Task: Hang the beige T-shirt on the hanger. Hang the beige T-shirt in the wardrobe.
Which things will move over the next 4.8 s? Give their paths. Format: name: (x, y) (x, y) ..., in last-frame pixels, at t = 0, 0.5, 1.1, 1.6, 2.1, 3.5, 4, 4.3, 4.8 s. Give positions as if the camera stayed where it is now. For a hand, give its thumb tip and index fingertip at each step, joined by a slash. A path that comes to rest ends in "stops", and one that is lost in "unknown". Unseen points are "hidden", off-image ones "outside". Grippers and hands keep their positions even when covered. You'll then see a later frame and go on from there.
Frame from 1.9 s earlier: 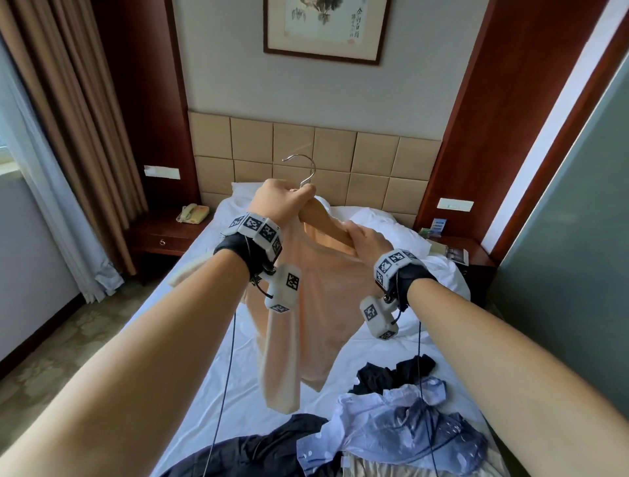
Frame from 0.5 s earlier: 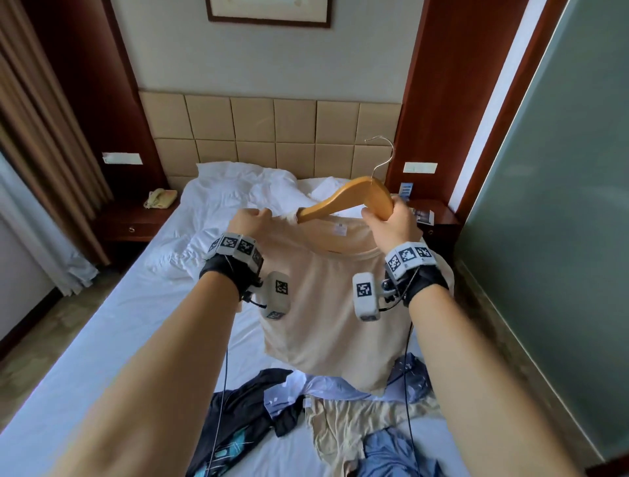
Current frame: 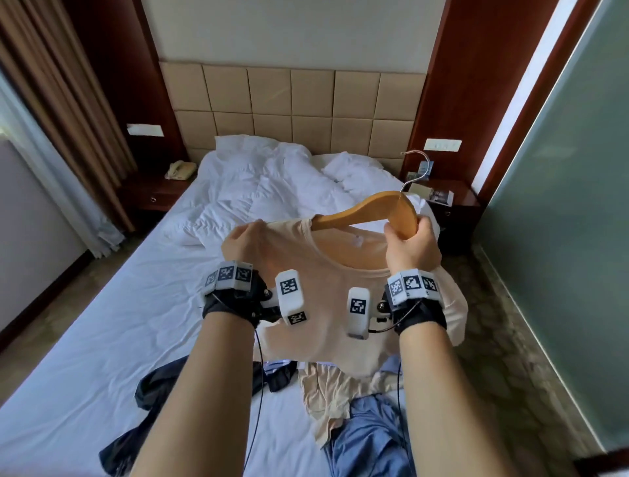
beige T-shirt: (329, 295) (345, 330) (358, 338) (361, 334) (364, 328) (315, 315) (292, 311) (321, 321) (463, 379)
wooden hanger: (388, 207) (411, 229) (367, 238) (352, 226) (357, 222) (323, 205) (331, 209) (382, 209) outside
left hand: (261, 226)/(261, 225) (273, 242)/(276, 255) (367, 234)/(356, 237) (348, 216)/(340, 232) (352, 210)/(343, 225) (317, 194)/(313, 203) (324, 194)/(321, 208) (378, 193)/(376, 207) (523, 239)/(507, 231)
right hand: (388, 222)/(404, 225) (414, 245)/(431, 245) (365, 263)/(378, 253) (413, 244)/(404, 264) (444, 246)/(431, 255) (409, 254)/(400, 253) (340, 241)/(352, 242) (393, 243)/(404, 244) outside

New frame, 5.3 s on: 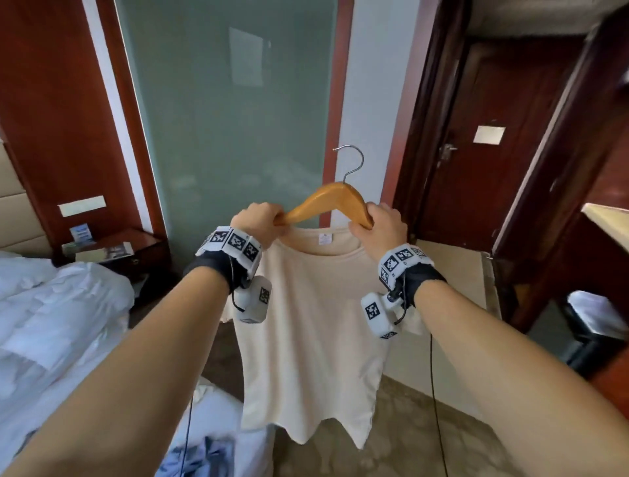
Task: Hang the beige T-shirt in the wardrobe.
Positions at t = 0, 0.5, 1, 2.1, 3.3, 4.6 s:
beige T-shirt: (314, 329) (399, 289) (445, 243) (514, 205) (533, 173) (605, 178)
wooden hanger: (336, 196) (442, 185) (482, 165) (536, 152) (558, 129) (627, 146)
left hand: (287, 228)/(283, 227) (398, 203)/(398, 201) (441, 178)/(443, 174) (512, 156)/(511, 160) (541, 137)/(542, 135) (614, 142)/(614, 144)
right hand: (356, 223)/(365, 224) (449, 205)/(463, 206) (488, 183)/(497, 185) (544, 162)/(548, 161) (562, 137)/(567, 136) outside

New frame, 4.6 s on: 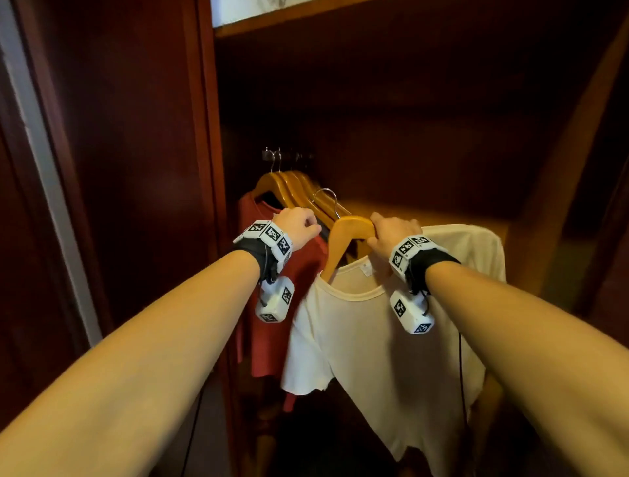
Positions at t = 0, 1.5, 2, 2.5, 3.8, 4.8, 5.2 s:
beige T-shirt: (393, 344) (352, 268) (334, 248) (327, 252) (331, 250) (316, 259) (316, 259)
wooden hanger: (351, 229) (324, 187) (300, 171) (290, 173) (300, 180) (295, 187) (295, 187)
left hand: (320, 225)/(315, 228) (313, 194)/(313, 196) (282, 162)/(277, 143) (277, 169)/(275, 150) (300, 198)/(302, 189) stops
right hand: (374, 236)/(375, 229) (342, 197)/(349, 190) (317, 182)/(322, 178) (300, 190)/(305, 186) (310, 199)/(311, 199) (307, 207)/(310, 202) (314, 195)/(316, 193)

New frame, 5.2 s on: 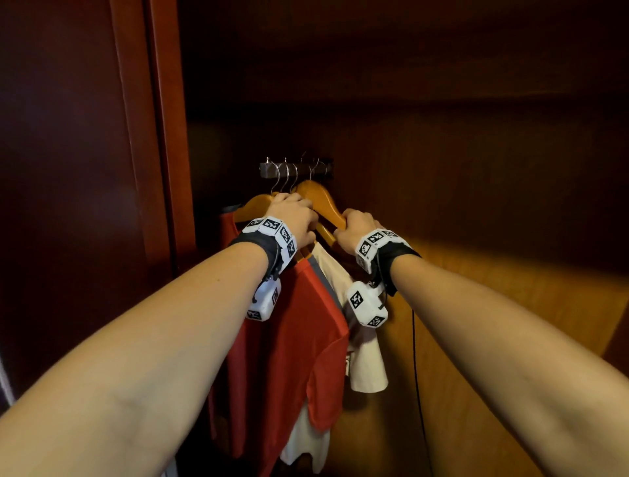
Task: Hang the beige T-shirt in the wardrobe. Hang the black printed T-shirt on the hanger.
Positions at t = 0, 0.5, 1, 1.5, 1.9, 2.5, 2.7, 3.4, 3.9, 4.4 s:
wooden hanger: (316, 195) (343, 195) (407, 208) outside hidden hidden hidden hidden hidden hidden
left hand: (316, 231)/(315, 222) (325, 208)/(322, 210) (397, 184)/(387, 188) outside/(611, 255) unknown
right hand: (338, 230)/(341, 226) (370, 230)/(375, 228) (441, 253)/(451, 253) outside unknown

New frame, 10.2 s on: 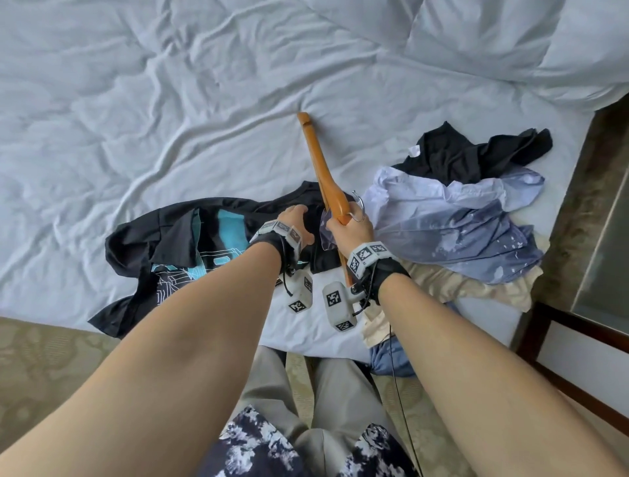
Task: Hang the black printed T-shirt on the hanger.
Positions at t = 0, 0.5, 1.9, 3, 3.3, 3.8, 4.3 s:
black printed T-shirt: (216, 246) (209, 243) (500, 335) outside outside outside outside
left hand: (310, 241)/(303, 210) (301, 217)/(302, 216) unknown
right hand: (337, 218)/(338, 213) (336, 212)/(337, 212) outside unknown

